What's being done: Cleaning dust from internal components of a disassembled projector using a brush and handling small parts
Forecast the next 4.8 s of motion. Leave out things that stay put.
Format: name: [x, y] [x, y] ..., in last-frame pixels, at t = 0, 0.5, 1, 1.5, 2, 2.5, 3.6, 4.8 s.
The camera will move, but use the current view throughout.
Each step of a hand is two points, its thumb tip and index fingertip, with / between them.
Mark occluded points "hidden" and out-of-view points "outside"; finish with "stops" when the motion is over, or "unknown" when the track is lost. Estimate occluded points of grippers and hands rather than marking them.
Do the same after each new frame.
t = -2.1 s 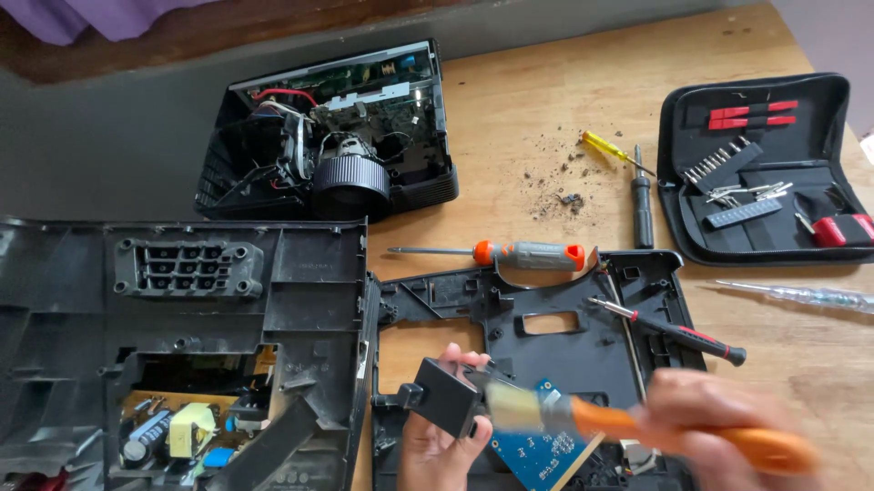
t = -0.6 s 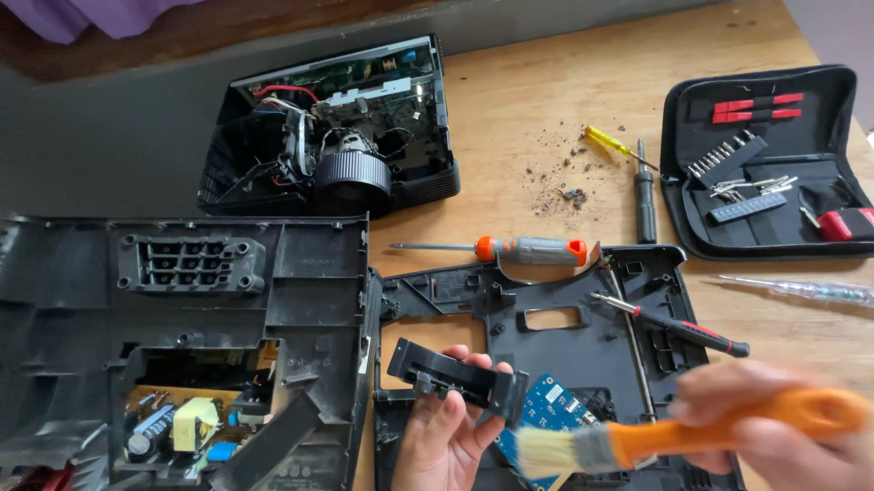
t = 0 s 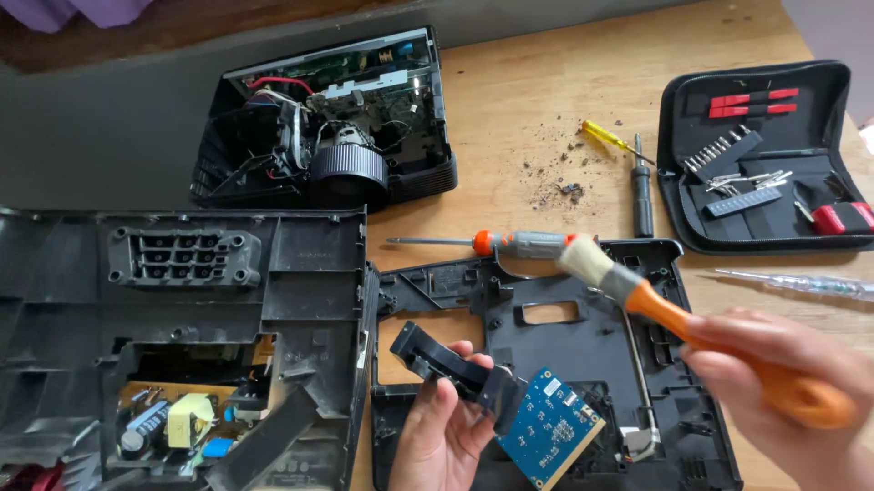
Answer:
orange-handled brush: [690, 327] [670, 375] [612, 446] [612, 442] [646, 386] [548, 463] [578, 461] [563, 429]
curved black plastic bracket: [457, 374] [459, 378] [455, 377] [432, 367] [435, 380] [440, 368] [439, 366] [455, 368]
left hand: [448, 383]/[466, 350] [434, 371]/[467, 369] [428, 373]/[469, 372] [427, 381]/[427, 342] [417, 381]/[435, 345] [410, 369]/[445, 349] [415, 368]/[447, 333] [494, 402]/[466, 342]
right hand: [719, 355]/[695, 334] [736, 403]/[682, 378] [670, 461]/[628, 439] [645, 458]/[611, 435] [677, 421]/[653, 399] outside/[599, 467] outside/[622, 459] [613, 460]/[597, 447]

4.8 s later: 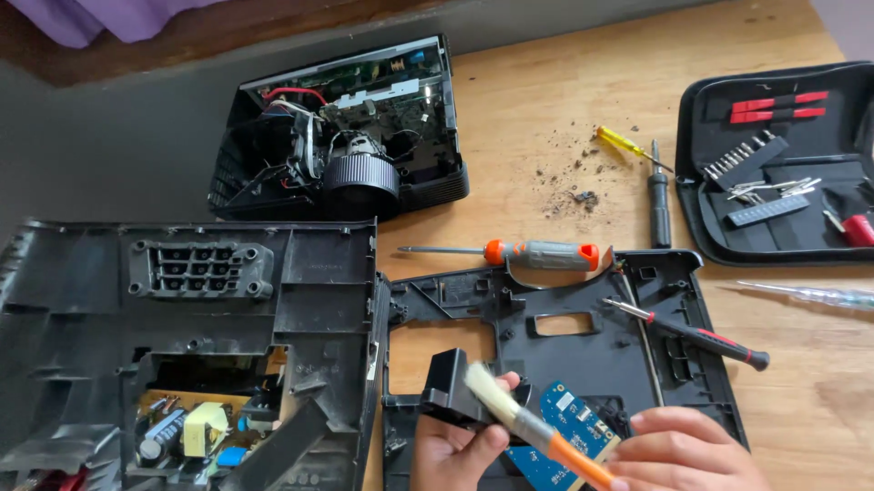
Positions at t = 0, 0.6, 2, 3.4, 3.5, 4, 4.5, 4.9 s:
orange-handled brush: [574, 460] [662, 452] [671, 457] [630, 454] [642, 454] [657, 455] [620, 473] [623, 457]
curved black plastic bracket: [462, 390] [481, 400] [499, 402] [491, 391] [487, 387] [481, 381] stops
left hand: [501, 429]/[473, 363] [473, 410]/[498, 383] [477, 422]/[494, 357] [482, 420]/[458, 343] [477, 415]/[453, 343] [475, 406]/[438, 341] [474, 402]/[432, 342] [477, 400]/[444, 340]
right hand: outside/[609, 481] [736, 454]/[696, 438] [753, 430]/[701, 422] [663, 462]/[641, 447] [681, 471]/[655, 439] [703, 477]/[661, 441] [680, 472]/[639, 468] [660, 480]/[629, 446]

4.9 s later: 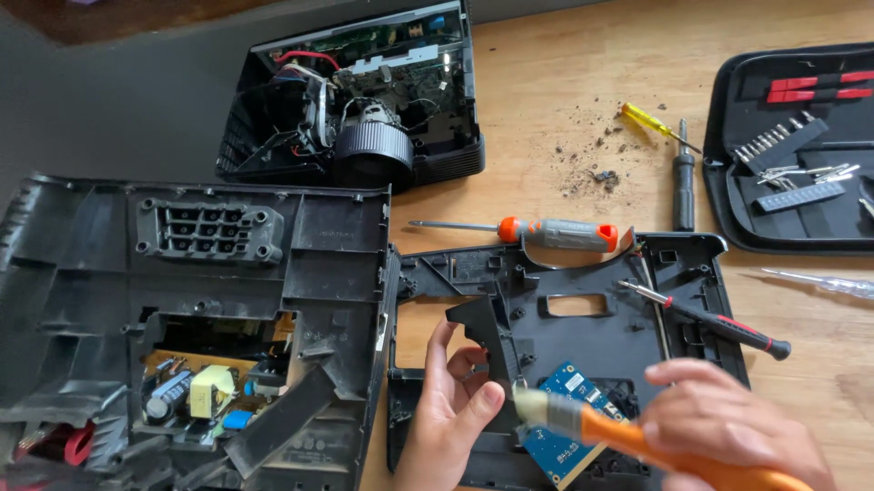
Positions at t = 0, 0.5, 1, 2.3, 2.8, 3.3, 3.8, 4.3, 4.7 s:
orange-handled brush: [642, 442] [665, 401] [679, 369] [658, 397] [683, 351] [678, 370] [673, 407] stops
curved black plastic bracket: [493, 361] [500, 367] [506, 374] [493, 371] [516, 375] [504, 377] [498, 384] [493, 369] [493, 364]
left hand: [490, 379]/[456, 319] [486, 391]/[470, 325] [485, 398]/[478, 332] [506, 404]/[469, 319] [526, 423]/[479, 324] [511, 416]/[501, 346] [508, 392]/[488, 348] [489, 379]/[477, 349] [486, 378]/[469, 345]
right hand: [681, 466]/[648, 432] [690, 440]/[676, 391] [723, 417]/[709, 379] [711, 427]/[678, 389] [736, 382]/[701, 354] [754, 386]/[712, 359] [747, 454]/[713, 416] [720, 455]/[700, 414] [690, 443]/[678, 405]

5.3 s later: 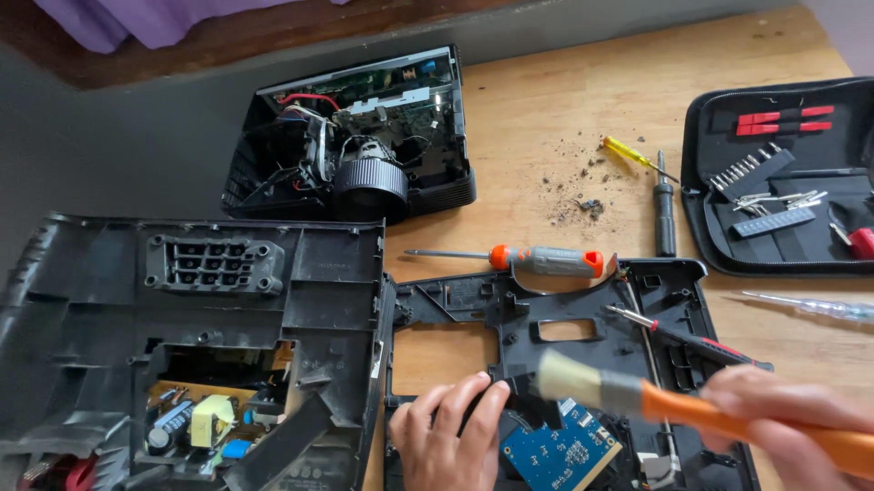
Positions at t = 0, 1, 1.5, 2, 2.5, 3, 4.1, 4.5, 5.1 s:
orange-handled brush: [696, 413] [721, 403] [716, 363] [731, 341] [748, 314] [775, 296] [688, 340] [686, 328] [700, 366]
curved black plastic bracket: [516, 405] [526, 406] [524, 404] [504, 383] [452, 453] [569, 340] [572, 350] stops
small blue circuit board: [563, 449] [563, 449] [563, 449] [563, 449] [563, 449] [563, 449] [563, 449] [571, 442] [482, 381]
left hand: [493, 403]/[504, 386] [498, 405]/[514, 391] [495, 404]/[506, 388] [512, 437]/[498, 378] [454, 486]/[443, 449] [518, 361]/[549, 326] outside/[471, 456] outside/[546, 404] [429, 379]/[508, 362]
right hand: [776, 425]/[727, 399] [809, 414]/[755, 391] [770, 393]/[738, 362] unknown

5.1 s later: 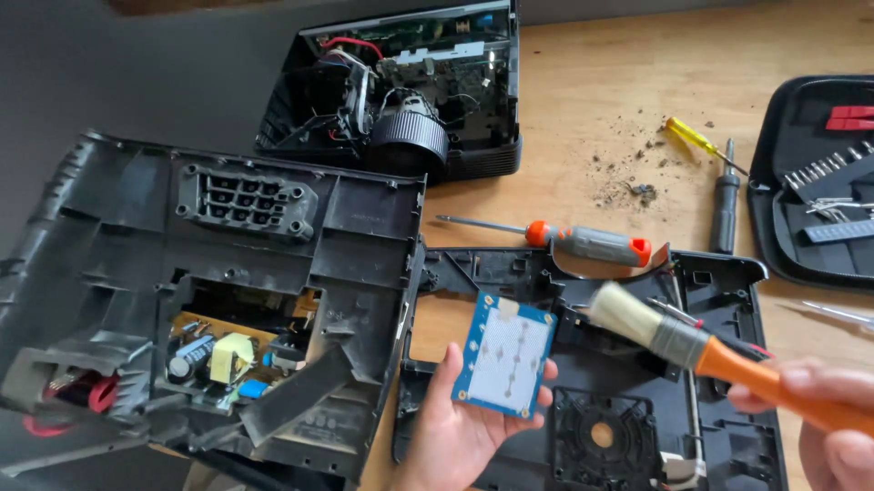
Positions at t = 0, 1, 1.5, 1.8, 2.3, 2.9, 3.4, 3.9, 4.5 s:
orange-handled brush: [744, 371] [705, 367] [739, 355] [714, 380] [615, 462] [652, 392] [711, 372] [687, 338] [653, 291]
small blue circuit board: [505, 355] [519, 374] [496, 395] [499, 384] [520, 363] [538, 381] [530, 376] [516, 397] [457, 426]
left hand: [451, 345]/[535, 339] [468, 350]/[555, 362] [491, 402]/[523, 340] [505, 383]/[492, 353] [476, 365]/[503, 344] [482, 367]/[529, 359] [483, 367]/[519, 351] [482, 383]/[501, 345] [440, 426]/[446, 389]
right hand: [848, 431]/[793, 379] [778, 425]/[728, 377] [820, 402]/[768, 368] [821, 444]/[771, 395] outside/[651, 462] [691, 444]/[663, 388] [791, 435]/[740, 389] unknown

